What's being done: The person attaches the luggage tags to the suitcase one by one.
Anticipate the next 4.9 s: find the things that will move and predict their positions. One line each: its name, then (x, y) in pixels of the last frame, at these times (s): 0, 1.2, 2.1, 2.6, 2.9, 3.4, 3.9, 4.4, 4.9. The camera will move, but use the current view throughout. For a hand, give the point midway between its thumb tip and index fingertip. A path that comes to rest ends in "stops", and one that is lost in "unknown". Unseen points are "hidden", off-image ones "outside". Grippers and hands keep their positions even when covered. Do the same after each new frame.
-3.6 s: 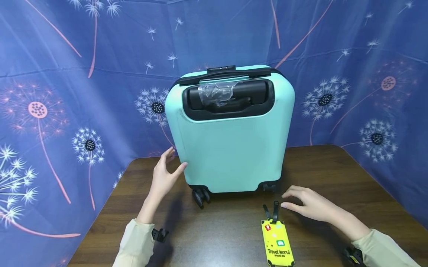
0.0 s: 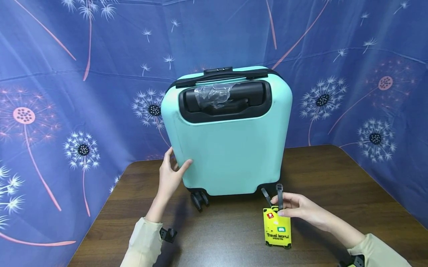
yellow luggage tag: (278, 227) (281, 210) (287, 192) (288, 178) (288, 171) (282, 147) (280, 128) (276, 111) (269, 102)
right hand: (282, 209) (287, 195) (299, 176) (301, 161) (302, 151) (302, 127) (297, 104) (288, 81) (273, 69)

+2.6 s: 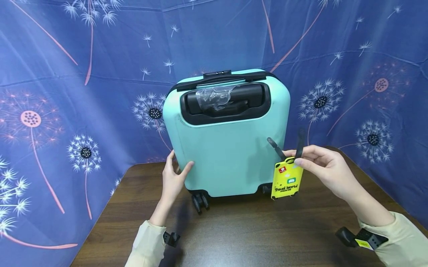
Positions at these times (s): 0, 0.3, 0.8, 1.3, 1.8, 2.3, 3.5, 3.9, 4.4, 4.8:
yellow luggage tag: (287, 179) (286, 171) (281, 148) (279, 129) (274, 113) (267, 104) (254, 102) (252, 98) (247, 95) (246, 94)
right hand: (300, 161) (300, 151) (299, 128) (294, 106) (285, 84) (270, 73) (249, 72) (242, 76) (238, 76) (235, 77)

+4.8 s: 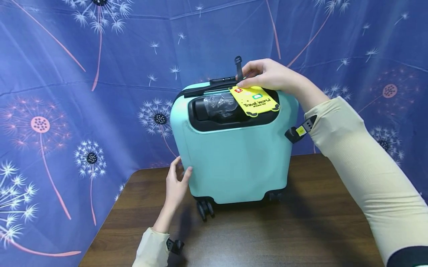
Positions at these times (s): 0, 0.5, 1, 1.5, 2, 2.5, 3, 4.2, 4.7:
left hand: (189, 161) (170, 132) (174, 100) (194, 83) (210, 73) (223, 72) (234, 76) (229, 72) (229, 70)
right hand: (243, 83) (243, 83) (245, 83) (244, 82) (244, 82) (243, 82) (243, 83) (244, 82) (241, 73)

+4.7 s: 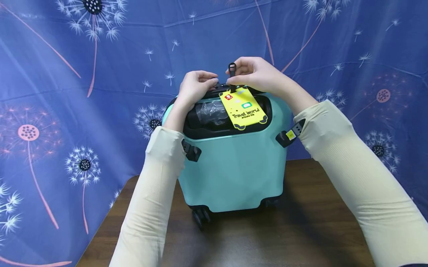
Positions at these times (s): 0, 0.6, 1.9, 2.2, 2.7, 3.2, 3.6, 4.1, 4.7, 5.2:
right hand: (232, 78) (230, 77) (229, 71) (229, 70) (228, 72) (228, 72) (228, 73) stops

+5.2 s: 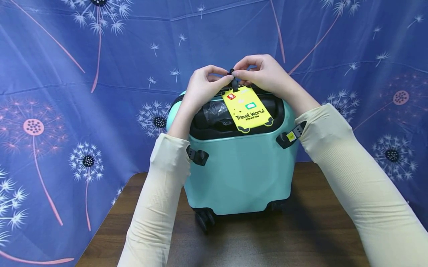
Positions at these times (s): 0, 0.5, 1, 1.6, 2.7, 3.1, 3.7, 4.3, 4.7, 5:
left hand: (235, 74) (234, 78) (236, 78) (238, 81) stops

